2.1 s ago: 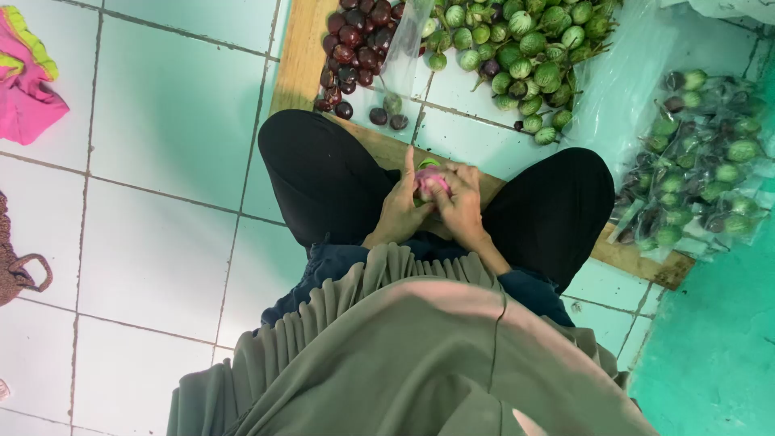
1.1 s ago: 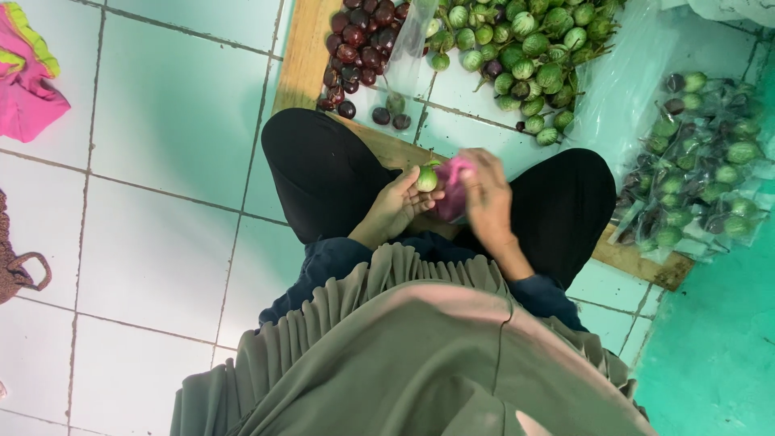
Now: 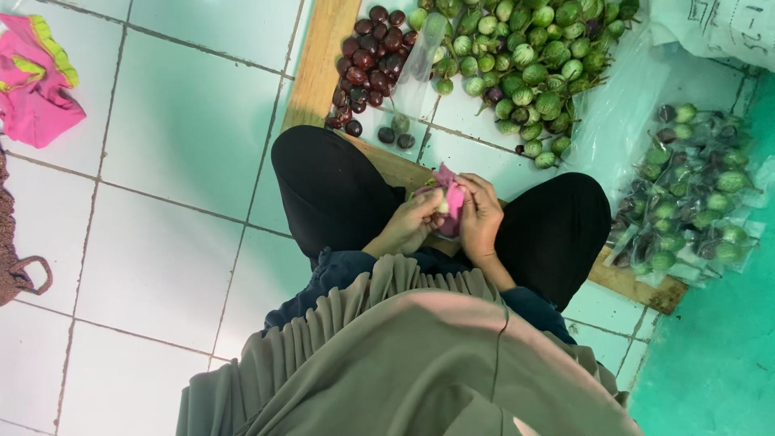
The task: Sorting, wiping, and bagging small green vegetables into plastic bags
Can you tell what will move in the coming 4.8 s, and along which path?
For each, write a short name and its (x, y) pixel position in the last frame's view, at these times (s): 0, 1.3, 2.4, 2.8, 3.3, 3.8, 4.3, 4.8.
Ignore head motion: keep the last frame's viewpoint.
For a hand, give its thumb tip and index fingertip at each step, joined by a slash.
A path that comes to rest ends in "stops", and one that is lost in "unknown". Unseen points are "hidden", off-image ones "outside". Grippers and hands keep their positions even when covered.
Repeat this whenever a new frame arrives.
pink cloth with lime trim: (451, 201) (452, 208) (448, 203) (448, 203) (448, 203) (448, 203) (437, 203) (439, 187)
small round green eggplant: (441, 205) (463, 192) (467, 86) (404, 114) (407, 93) stops
small round green eggplant: (443, 86) (443, 86) (443, 86) (443, 86) (448, 94) (451, 121) (406, 158) (425, 193)
clear plastic bag with eggplants: (411, 87) (403, 95) (396, 106) (405, 98) (405, 80) (409, 69) stops
left hand: (442, 192)/(448, 197) (411, 45)/(407, 55) (390, 94)/(392, 91) (395, 76)/(397, 76) (398, 38)/(401, 46) (421, 147)/(419, 142) (406, 146)/(405, 143) (442, 201)/(442, 183)
right hand: (463, 188)/(458, 178) (479, 178)/(475, 180) (473, 84)/(470, 76) (439, 112)/(437, 91) (441, 108)/(435, 99) (458, 124)/(448, 128) (444, 198)/(454, 170) (440, 209)/(441, 181)

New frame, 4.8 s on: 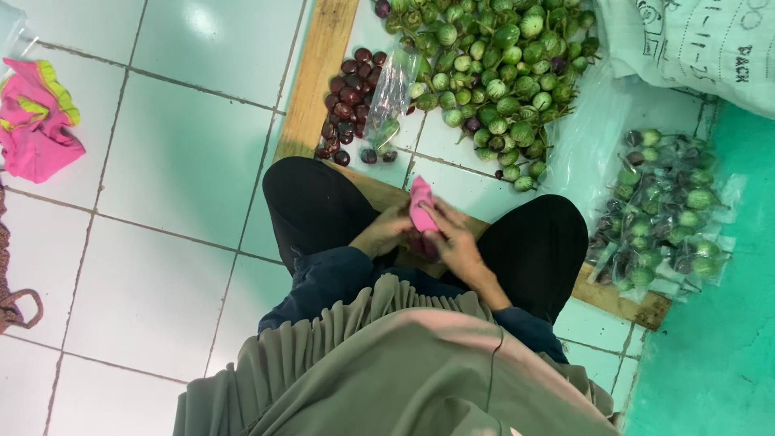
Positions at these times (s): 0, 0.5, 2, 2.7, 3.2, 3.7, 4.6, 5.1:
pink cloth with lime trim: (423, 212) (428, 217) (426, 227) (424, 218) (422, 219) (436, 228) (421, 211) (424, 215)
small round green eggplant: (409, 218) hidden (427, 237) (422, 236) (424, 239) (427, 236) hidden hidden
left hand: (427, 225)/(428, 208) (417, 232)/(419, 212) (429, 237)/(434, 229) (424, 227)/(424, 225) (422, 232)/(424, 232) (431, 234)/(427, 225) (422, 227)/(427, 225) (435, 224)/(439, 224)
right hand: (425, 233)/(424, 206) (415, 239)/(421, 218) (435, 214)/(435, 220) (429, 223)/(423, 211) (423, 227)/(417, 217) (428, 225)/(432, 201) (427, 229)/(419, 213) (429, 228)/(424, 211)

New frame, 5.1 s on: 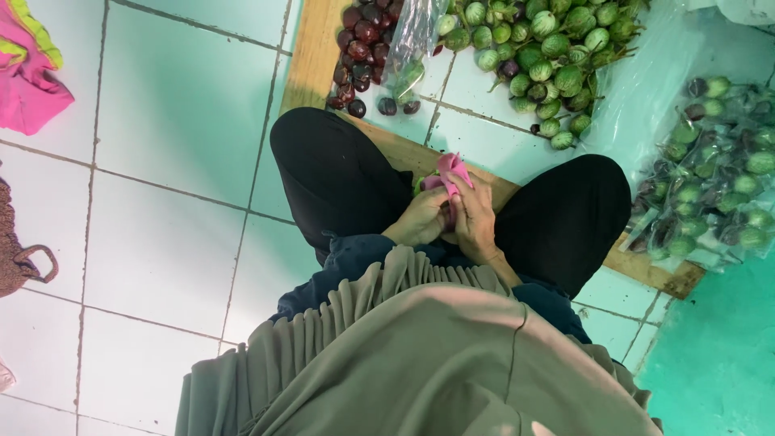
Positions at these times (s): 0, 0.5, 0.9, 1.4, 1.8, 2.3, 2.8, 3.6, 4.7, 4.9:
pink cloth with lime trim: (449, 179) (457, 187) (461, 188) (462, 189) (463, 191) (454, 198) stops
small round green eggplant: hidden (446, 164) (442, 161) (447, 172) (443, 178) (464, 175) (471, 176) (409, 107) (398, 127) (396, 130)
clear plastic bag with eggplants: (412, 53) (412, 53) (412, 53) (412, 53) (412, 53) (420, 46) (410, 45) (396, 126) stops
left hand: (459, 187)/(463, 186) (459, 168)/(452, 153) (448, 169)/(442, 152) (455, 183)/(449, 138) (452, 188)/(447, 145) outside outside (400, 145)/(402, 142) (373, 146)/(382, 131) (373, 141)/(383, 127)
right hand: (456, 195)/(450, 176) (469, 165)/(466, 141) (479, 161)/(489, 142) (459, 167)/(464, 167) (460, 175)/(466, 168) (481, 173)/(482, 174) (488, 174)/(488, 177) (429, 97)/(433, 104) (394, 117)/(396, 116) (397, 132)/(408, 122)

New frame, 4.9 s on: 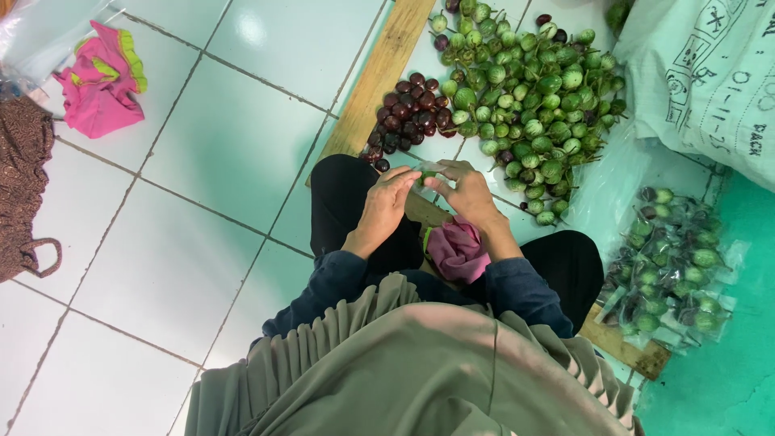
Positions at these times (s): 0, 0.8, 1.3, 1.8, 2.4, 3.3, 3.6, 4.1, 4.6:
small round green eggplant: (427, 178) (508, 144) (541, 181) (510, 158) (499, 177) (482, 181) (472, 214) stops
clear plastic bag with eggplants: (426, 177) (523, 95) (553, 129) (515, 107) (512, 132) (502, 145) (481, 188) (487, 175) (486, 187)
left hand: (410, 182)/(420, 172) (481, 193)/(480, 109) (501, 181)/(521, 150) (498, 163)/(504, 140) (491, 183)/(489, 173) (476, 180)/(469, 160) (469, 201)/(468, 196) (477, 191)/(476, 193) (485, 196)/(479, 192)
right hand: (427, 180)/(435, 176) (552, 74)/(558, 69) (595, 11)/(596, 9) (537, 122)/(569, 71) (510, 148)/(536, 114) (489, 165)/(505, 139) (482, 197)/(493, 181) (486, 194)/(508, 172) (481, 186)/(500, 159)

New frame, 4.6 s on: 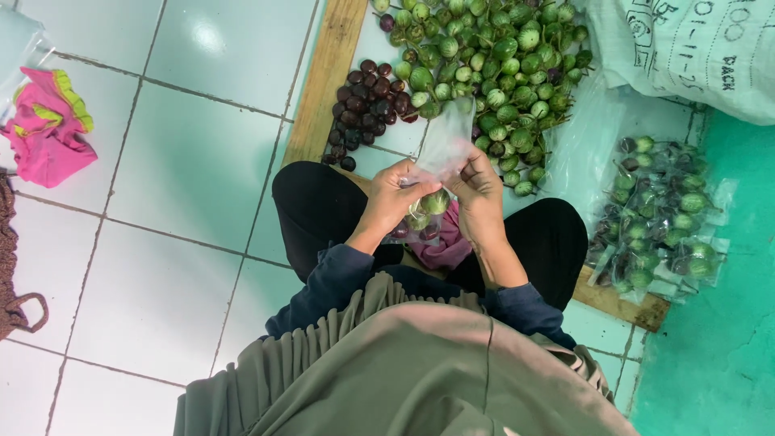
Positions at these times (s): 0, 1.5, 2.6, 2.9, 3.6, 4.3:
small round green eggplant: (434, 201) (450, 211) (448, 238) (440, 203) (445, 208) (446, 188)
clear plastic bag with eggplants: (437, 176) (452, 170) (466, 204) (426, 160) (438, 168) (466, 173)
left hand: (443, 182)/(437, 178) (448, 206)/(453, 196) (447, 232)/(453, 228) (429, 190)/(436, 185) (440, 198)/(446, 190) (443, 174)/(449, 170)
right hand: (438, 172)/(453, 141) (455, 147)/(463, 144) (488, 146)/(493, 149) (492, 164)/(499, 139) (453, 184)/(457, 182) (460, 183)/(470, 173)

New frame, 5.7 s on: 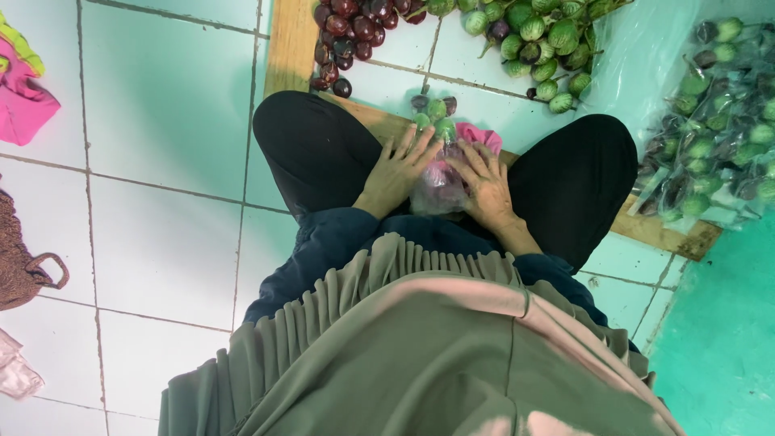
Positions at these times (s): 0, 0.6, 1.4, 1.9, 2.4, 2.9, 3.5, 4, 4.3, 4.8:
clear plastic bag with eggplants: (437, 151) (437, 146) (435, 134) (436, 130) (443, 122) (439, 127) (439, 124) (438, 126) (437, 125) (438, 119)
left hand: (423, 164)/(442, 142) (426, 170)/(439, 150) (418, 184)/(422, 180) (428, 180)/(421, 184) (439, 163)/(437, 164) (416, 153)/(419, 129) (424, 172)/(430, 159) (422, 169)/(425, 167) (411, 158)/(425, 151) (406, 158)/(418, 136)
right hand: (448, 190)/(446, 160) (447, 181)/(441, 155) (452, 181)/(449, 172) (445, 181)/(439, 171) (450, 166)/(445, 167) (456, 162)/(459, 137) (440, 170)/(442, 156) (449, 167)/(453, 163) (447, 156)/(457, 157) (448, 151)/(462, 155)

